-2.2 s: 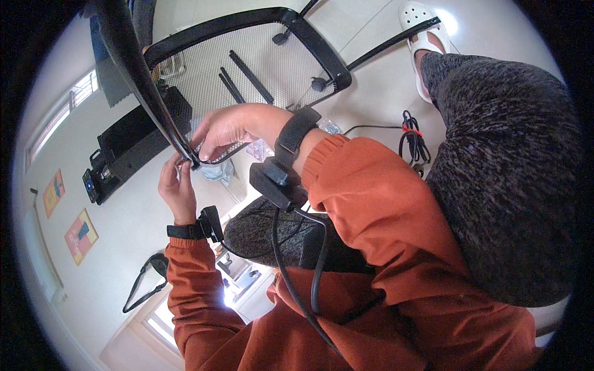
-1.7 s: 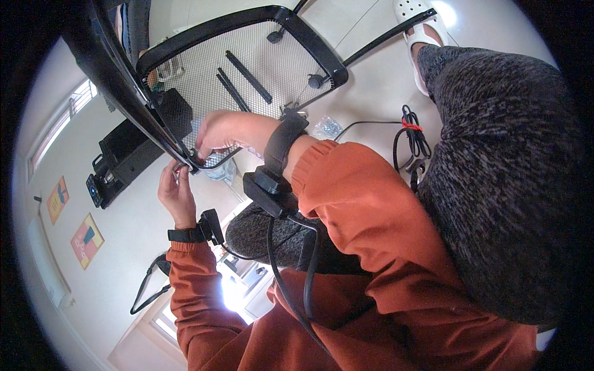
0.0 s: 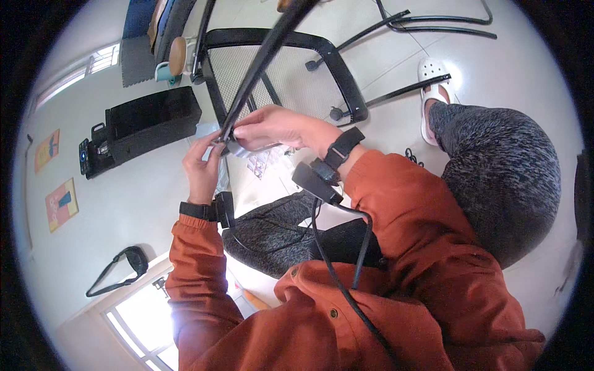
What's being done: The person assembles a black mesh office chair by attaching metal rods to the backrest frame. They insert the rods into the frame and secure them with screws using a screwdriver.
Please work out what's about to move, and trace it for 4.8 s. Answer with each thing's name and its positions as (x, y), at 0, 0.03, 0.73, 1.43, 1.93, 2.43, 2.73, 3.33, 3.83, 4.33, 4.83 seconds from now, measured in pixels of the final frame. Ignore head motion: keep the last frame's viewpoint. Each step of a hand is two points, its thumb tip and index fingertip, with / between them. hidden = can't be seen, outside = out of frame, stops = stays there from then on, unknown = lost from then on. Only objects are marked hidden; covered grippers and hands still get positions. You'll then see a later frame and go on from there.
black mesh chair frame: (283, 85) (282, 85) (255, 87) (228, 104) (226, 97) (225, 93) (224, 93) (228, 91) (233, 85) stops
curved black metal rod: (265, 54) (266, 58) (296, 48) (279, 56) (281, 53) (284, 60) (283, 60) (289, 58) (294, 52) (287, 52) (286, 51)
silver hex key: (219, 142) (218, 142) (229, 134) (221, 138) (213, 140) (214, 134) (215, 134) (213, 136) (207, 115) (218, 139) (215, 141)
left hand: (220, 146)/(219, 132) (220, 146)/(219, 132) (225, 140)/(222, 127) (217, 143)/(206, 126) (217, 137)/(228, 145) (214, 145)/(210, 146) (208, 143)/(206, 138) (203, 134)/(209, 144) (208, 126)/(207, 123) (208, 145)/(216, 146) (223, 148)/(227, 149)
right hand: (237, 133)/(231, 134) (238, 130)/(233, 132) (230, 129)/(240, 136) (215, 118)/(228, 127) (217, 115)/(229, 127) (222, 111)/(230, 125) stops

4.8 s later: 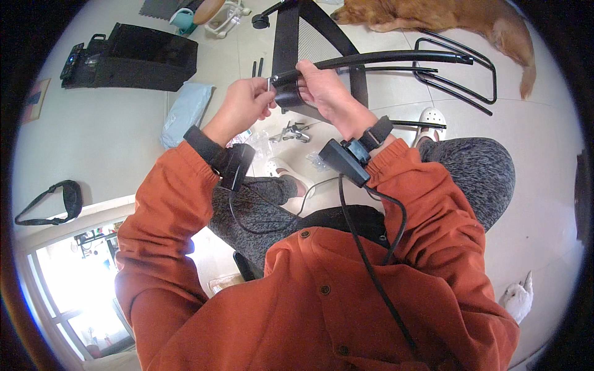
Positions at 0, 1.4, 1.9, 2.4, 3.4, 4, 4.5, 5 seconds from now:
black mesh chair frame: (317, 50) (315, 52) (313, 51) (304, 63) (303, 76) (307, 75) stops
curved black metal rod: (376, 58) (372, 53) (347, 34) (292, 33) (210, 27) (217, 23) (222, 23) (228, 22)
silver hex key: (269, 84) (273, 75) (265, 84) (237, 95) (214, 92) (217, 86) (221, 83) (222, 83)
left hand: (274, 94)/(273, 97) (272, 82)/(279, 71) (266, 88)/(270, 74) (242, 97)/(245, 84) (218, 93)/(218, 85) (220, 87)/(223, 80) (225, 84)/(225, 76) (227, 83)/(227, 75)
right hand: (296, 64)/(296, 76) (289, 80)/(285, 81) (278, 82)/(273, 83) (269, 76)/(262, 84) (260, 76)/(258, 84) (267, 68)/(262, 70) (268, 66)/(263, 69) (269, 64)/(265, 66)

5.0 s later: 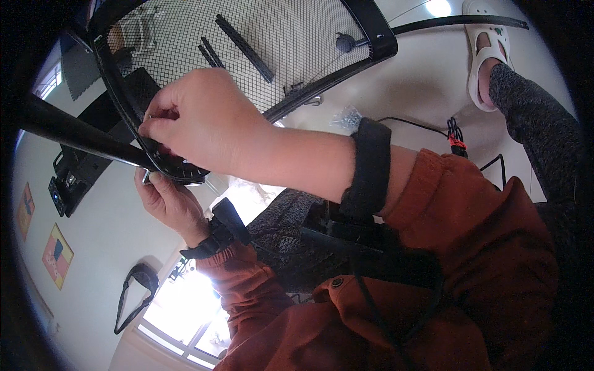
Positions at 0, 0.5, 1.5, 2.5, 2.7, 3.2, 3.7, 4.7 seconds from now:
black mesh chair frame: (243, 48) (243, 45) (201, 30) (148, 33) (149, 28) (164, 9) stops
curved black metal rod: (74, 132) (70, 129) (166, 3) outside outside outside outside outside
silver hex key: (146, 177) (142, 176) (157, 137) (155, 118) (154, 114) (146, 81) (138, 99) (150, 103)
left hand: (149, 175)/(144, 156) (146, 173)/(143, 154) (164, 138)/(150, 112) (130, 129)/(153, 126) (135, 111)/(162, 123) (148, 110)/(144, 90) (144, 118)/(133, 90) (148, 129)/(146, 124)
right hand: (151, 126)/(155, 126) (145, 127)/(156, 127) (152, 104)/(160, 104) (157, 66)/(179, 76) (158, 62)/(177, 76) (164, 43)/(180, 58) (165, 41)/(181, 60) (158, 43)/(177, 59)

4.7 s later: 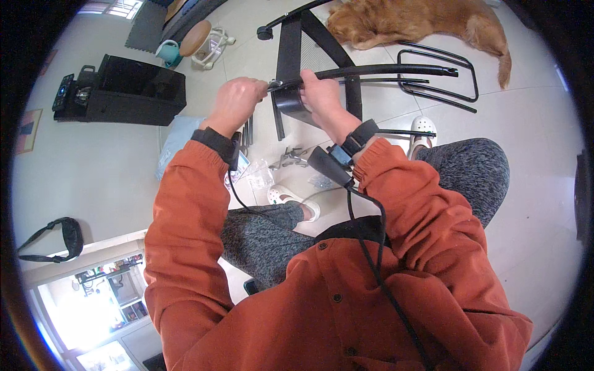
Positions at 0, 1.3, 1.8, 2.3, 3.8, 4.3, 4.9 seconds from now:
silver hex key: (273, 85) (285, 80) (292, 80) (277, 82) (275, 67) (275, 66) (273, 72)
left hand: (259, 94)/(259, 91) (277, 75)/(278, 72) (285, 74)/(287, 84) (265, 85)/(264, 82) (281, 70)/(274, 80) (279, 69)/(273, 81) (280, 93)/(277, 79)

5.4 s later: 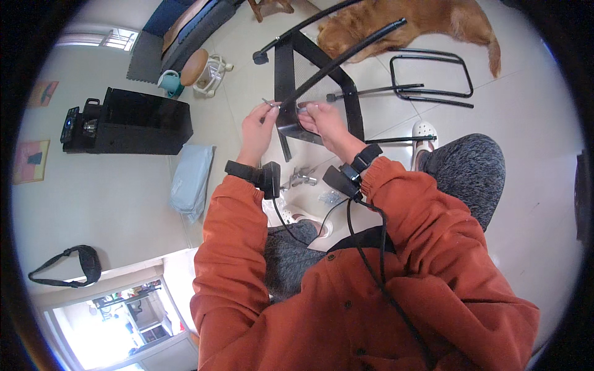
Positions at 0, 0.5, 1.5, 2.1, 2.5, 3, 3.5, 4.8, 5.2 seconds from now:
black mesh chair frame: (317, 89) (322, 90) (314, 112) (351, 125) (353, 129) (351, 125) stops
curved black metal rod: (342, 58) (307, 61) (243, 90) (285, 138) (303, 150) (286, 147) (287, 190) (325, 217) (302, 204)
silver hex key: (269, 103) (266, 108) (247, 148) (294, 169) hidden hidden hidden hidden hidden
small silver wrench: (301, 110) (302, 124) (304, 147) (345, 157) (347, 161) (349, 163) hidden (329, 169) (327, 161)
left hand: (274, 110)/(277, 105) (282, 120)/(265, 99) (263, 145)/(260, 141) (299, 163)/(310, 161) (306, 166)/(314, 163) (305, 170)/(310, 165) (307, 165)/(308, 165) (311, 181)/(313, 174) (313, 174)/(310, 169)
right hand: (307, 105)/(300, 106) (319, 108)/(312, 108) (310, 159)/(309, 158) (349, 166)/(349, 166) (352, 169)/(351, 168) (353, 172)/(352, 170) (349, 173)/(351, 169) (326, 165)/(327, 167) (327, 161)/(322, 161)

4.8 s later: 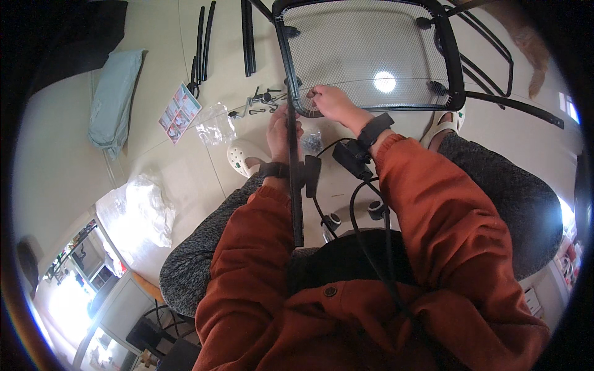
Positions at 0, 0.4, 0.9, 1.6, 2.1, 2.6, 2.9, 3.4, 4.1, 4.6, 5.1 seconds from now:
black mesh chair frame: (368, 54) (369, 50) (366, 54) (367, 57) (366, 55) (365, 56) (366, 55) (363, 58) (365, 57) (371, 49) (384, 38)
curved black metal rod: (296, 172) (266, 149) (241, 57) (237, 51) (242, 51) (244, 51) (249, 51) (261, 57) (251, 55) (265, 58) outside
small silver wrench: (313, 100) (314, 89) (319, 98) (305, 102) (302, 100) (300, 101) hidden hidden hidden hidden hidden
left hand: (284, 114)/(288, 103) (293, 107)/(287, 96) (287, 93)/(285, 99) (285, 93)/(283, 103) (286, 92)/(283, 102) (287, 92)/(283, 103) (288, 92)/(283, 102) (288, 93)/(285, 99) (288, 102)/(286, 105) (290, 102)/(288, 101) (306, 82)/(297, 68)
right hand: (311, 95)/(310, 97) (316, 90)/(305, 87) (313, 85)/(304, 92) (308, 92)/(304, 96) (309, 91)/(306, 96) (306, 96)/(304, 99) (301, 97)/(303, 100) (295, 91)/(299, 105) (292, 112)/(298, 108) (293, 108)/(300, 104) (311, 91)/(315, 90)

